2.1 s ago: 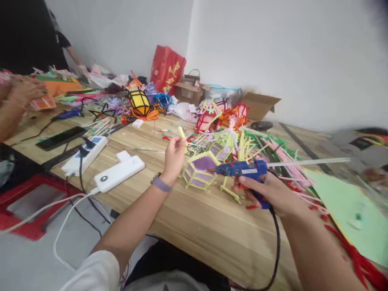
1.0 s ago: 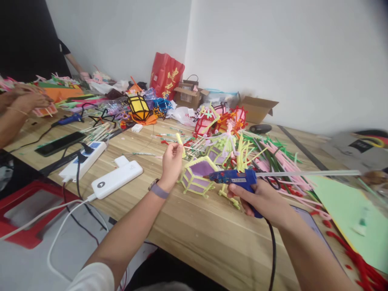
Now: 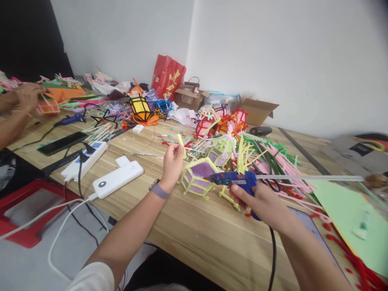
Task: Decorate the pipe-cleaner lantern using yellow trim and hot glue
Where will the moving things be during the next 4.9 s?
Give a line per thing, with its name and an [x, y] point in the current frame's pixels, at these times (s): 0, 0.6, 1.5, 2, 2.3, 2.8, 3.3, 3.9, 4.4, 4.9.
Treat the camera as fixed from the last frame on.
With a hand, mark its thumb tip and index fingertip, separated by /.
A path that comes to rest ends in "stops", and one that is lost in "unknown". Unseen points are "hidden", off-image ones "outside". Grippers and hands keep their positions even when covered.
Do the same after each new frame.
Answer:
blue hot glue gun: [241, 180] [241, 180] [241, 182] [241, 182] [243, 181] [243, 182] [244, 181] [246, 185] [250, 190] [259, 209]
short yellow pipe-cleaner trim: [180, 141] [181, 141] [182, 141] [181, 141] [181, 140] [181, 141] [181, 140] [179, 140] [195, 147] [198, 149]
left hand: [182, 146]/[183, 149] [183, 146]/[184, 149] [184, 147]/[184, 149] [184, 146]/[184, 149] [183, 146]/[184, 149] [184, 146]/[184, 149] [184, 146]/[184, 149] [180, 144]/[181, 147] [195, 155]/[195, 156] [196, 154]/[196, 151]
right hand: [230, 185]/[239, 203] [229, 185]/[241, 200] [231, 186]/[233, 194] [230, 186]/[232, 194] [232, 186]/[240, 200] [232, 186]/[237, 198] [233, 186]/[237, 197] [234, 191]/[241, 201] [238, 198]/[245, 208] [254, 209]/[248, 217]

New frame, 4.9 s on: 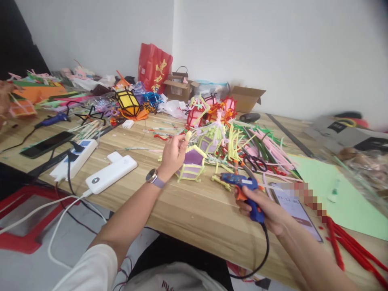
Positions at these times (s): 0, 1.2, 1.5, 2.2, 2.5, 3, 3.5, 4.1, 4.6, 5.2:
blue hot glue gun: [246, 185] [227, 202] [227, 202] [227, 202] [227, 202] [227, 202] [227, 202] [227, 202] [227, 202] [247, 200]
short yellow pipe-cleaner trim: [188, 137] [179, 149] [185, 147] [188, 149] [188, 149] [189, 149] [189, 148] [188, 149] [190, 144] [188, 144]
left hand: [186, 142]/[187, 139] [180, 156]/[179, 158] [183, 154]/[184, 156] [186, 155]/[187, 158] [185, 155]/[187, 158] [185, 155]/[186, 159] [184, 156]/[186, 161] [184, 154]/[186, 160] [191, 147]/[188, 140] [190, 147]/[190, 143]
right hand: [241, 185]/[237, 194] [198, 162]/[194, 156] [199, 162]/[196, 160] [199, 163]/[196, 161] [199, 163]/[196, 161] [194, 150]/[189, 142] [194, 150]/[189, 146] [194, 150]/[190, 145] [234, 215]/[240, 222] [239, 211]/[239, 210]

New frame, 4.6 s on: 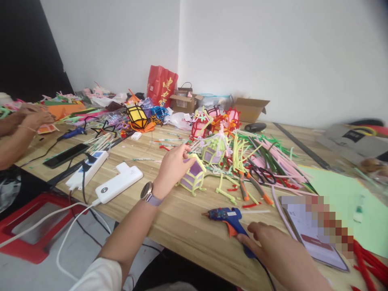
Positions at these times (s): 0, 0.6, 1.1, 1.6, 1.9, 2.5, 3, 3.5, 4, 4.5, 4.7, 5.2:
blue hot glue gun: [232, 217] [252, 215] [237, 172] [221, 172] [217, 172] [212, 173] [210, 175] stops
right hand: [241, 232]/[248, 240] [244, 227]/[245, 226] [220, 178]/[220, 179] [208, 178]/[210, 186] [206, 176]/[208, 185] [205, 179]/[209, 185] [204, 179]/[209, 185] [205, 180]/[209, 185] [205, 179]/[207, 183] [205, 180]/[207, 183] [205, 181]/[208, 182] [204, 180]/[206, 179]

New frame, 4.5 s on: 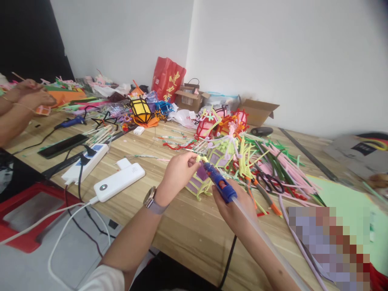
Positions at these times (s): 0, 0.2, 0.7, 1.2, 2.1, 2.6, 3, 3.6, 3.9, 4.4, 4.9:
blue hot glue gun: [221, 183] [222, 183] [221, 182] [221, 182] [244, 195] [255, 216] [245, 229] stops
right hand: [215, 187]/[217, 190] [216, 188]/[217, 189] [214, 186]/[216, 185] [214, 186]/[217, 189] [226, 194]/[224, 194] [247, 214]/[241, 218] [241, 230]/[244, 242] [208, 167]/[208, 163] [207, 164]/[206, 167] stops

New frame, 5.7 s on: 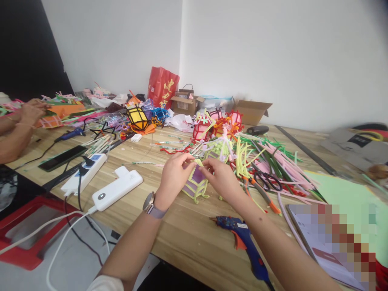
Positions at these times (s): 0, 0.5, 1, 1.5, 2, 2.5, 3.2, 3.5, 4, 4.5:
purple and yellow pipe-cleaner lantern: [196, 181] [196, 181] [196, 181] [195, 180] [194, 189] [196, 196] stops
short yellow pipe-cleaner trim: hidden hidden hidden hidden hidden [181, 161] [219, 170] [213, 169] [206, 175] [205, 179]
left hand: [194, 163]/[195, 161] [194, 163]/[196, 162] [195, 163]/[196, 161] [192, 179]/[180, 156] [194, 205]/[195, 158] [173, 167]/[175, 169] [222, 176]/[218, 172] [206, 182]/[204, 171] [202, 185]/[202, 173] [202, 185]/[202, 174]
right hand: [201, 169]/[200, 168] [201, 169]/[199, 169] [206, 160]/[202, 164] [201, 166]/[200, 168] [206, 181]/[208, 178] [222, 179]/[226, 184] [219, 180]/[214, 181] [211, 177]/[211, 180] [208, 181]/[205, 184] [210, 186]/[209, 192]

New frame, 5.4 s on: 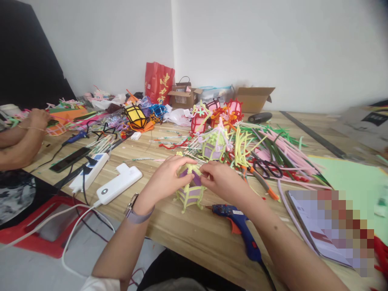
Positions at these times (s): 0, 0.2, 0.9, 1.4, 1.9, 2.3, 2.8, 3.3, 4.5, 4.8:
purple and yellow pipe-cleaner lantern: [190, 187] [190, 187] [189, 187] [189, 188] [189, 187] [189, 188] [190, 187] [190, 187] [188, 178] [185, 176]
left hand: [192, 175]/[198, 164] [194, 166]/[197, 162] [195, 161]/[198, 166] [194, 163]/[196, 167] [193, 158]/[197, 165] [192, 163]/[197, 163] [193, 159]/[198, 163] [182, 160]/[188, 155] [182, 188]/[182, 155] [183, 186]/[174, 154]
right hand: [203, 177]/[206, 184] [204, 176]/[206, 184] [203, 177]/[204, 183] [203, 177]/[203, 183] [204, 177]/[204, 182] [204, 176]/[203, 182] [204, 176]/[206, 183] [205, 176]/[209, 181] [237, 227]/[242, 232] [242, 226]/[246, 223]

